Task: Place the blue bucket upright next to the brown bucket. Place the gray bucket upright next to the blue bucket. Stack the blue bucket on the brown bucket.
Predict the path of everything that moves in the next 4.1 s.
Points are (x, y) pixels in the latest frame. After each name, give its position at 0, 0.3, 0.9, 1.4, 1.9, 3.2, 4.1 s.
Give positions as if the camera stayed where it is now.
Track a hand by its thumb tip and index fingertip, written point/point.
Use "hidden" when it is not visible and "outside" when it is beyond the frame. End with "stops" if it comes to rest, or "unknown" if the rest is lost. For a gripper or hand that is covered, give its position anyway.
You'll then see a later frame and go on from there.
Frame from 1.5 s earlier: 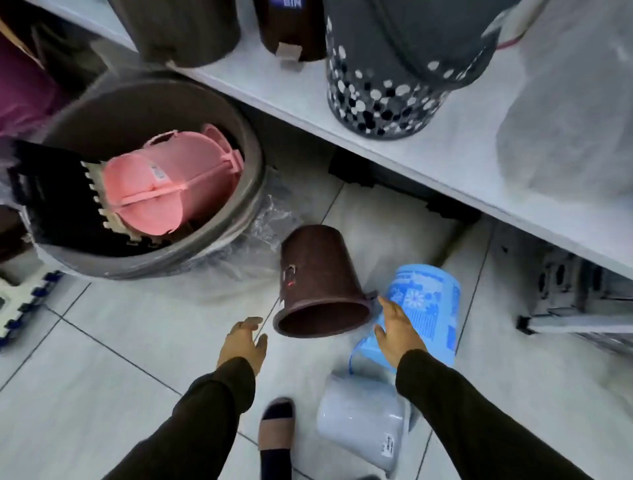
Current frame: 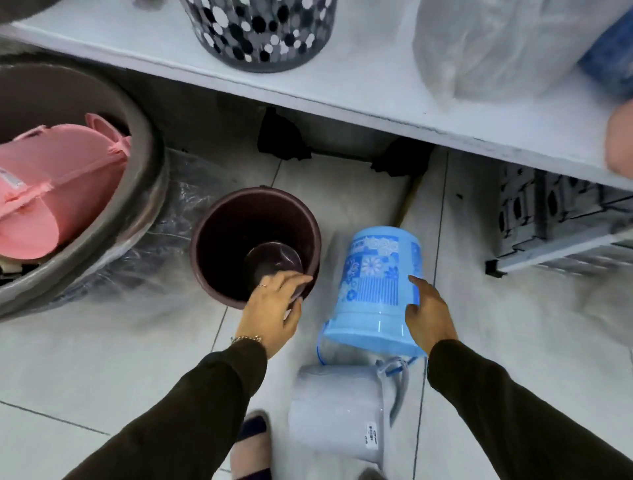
blue patterned bucket: (376, 292) (384, 293) (425, 275) (425, 255) (416, 253) (416, 253) (421, 260)
gray bucket: (343, 412) (343, 412) (343, 412) (343, 412) (343, 412) (361, 415) (358, 427)
left hand: (304, 305)/(314, 282) (340, 341)/(334, 320) (390, 243)/(387, 223) (386, 259)/(375, 221) (378, 276)/(358, 243) (309, 451)/(315, 453) (388, 288)/(354, 268)
right hand: (416, 314)/(416, 284) (427, 364)/(430, 345) (497, 280)/(499, 262) (493, 281)/(495, 259) (485, 305)/(505, 280) outside/(369, 472) (475, 289)/(476, 289)

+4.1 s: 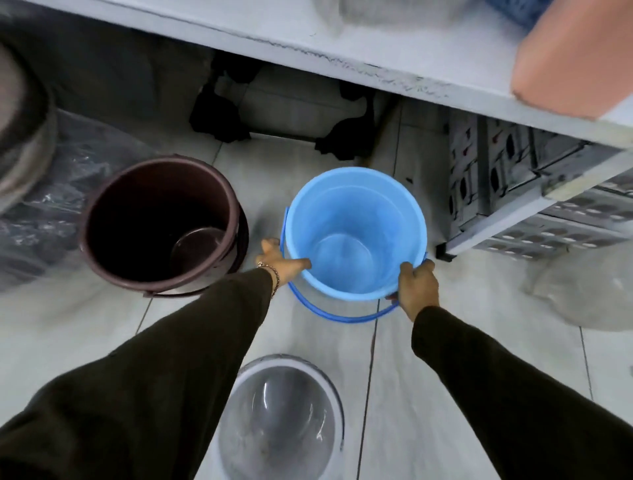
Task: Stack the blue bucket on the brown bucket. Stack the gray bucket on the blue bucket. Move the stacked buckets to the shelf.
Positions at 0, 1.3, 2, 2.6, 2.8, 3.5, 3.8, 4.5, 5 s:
brown bucket: (164, 227) (164, 227) (164, 227) (164, 227) (164, 227) (164, 227) (257, 254) hidden hidden
blue patterned bucket: (354, 236) (160, 243) (136, 239) (136, 239) (136, 239) (136, 239) (178, 259) hidden hidden
gray bucket: (278, 424) (278, 424) (282, 415) (125, 150) (64, 192) (154, 257) (158, 266) hidden hidden
left hand: (312, 264)/(279, 245) (93, 297)/(63, 291) (224, 420)/(224, 396) (44, 235)/(23, 197) outside (108, 287)/(91, 275) (103, 293)/(88, 275) unknown
right hand: (406, 262)/(409, 264) (204, 262)/(229, 247) (332, 438)/(337, 427) (251, 129)/(271, 47) (168, 167)/(183, 115) (177, 263)/(220, 286) (198, 294)/(222, 296) unknown

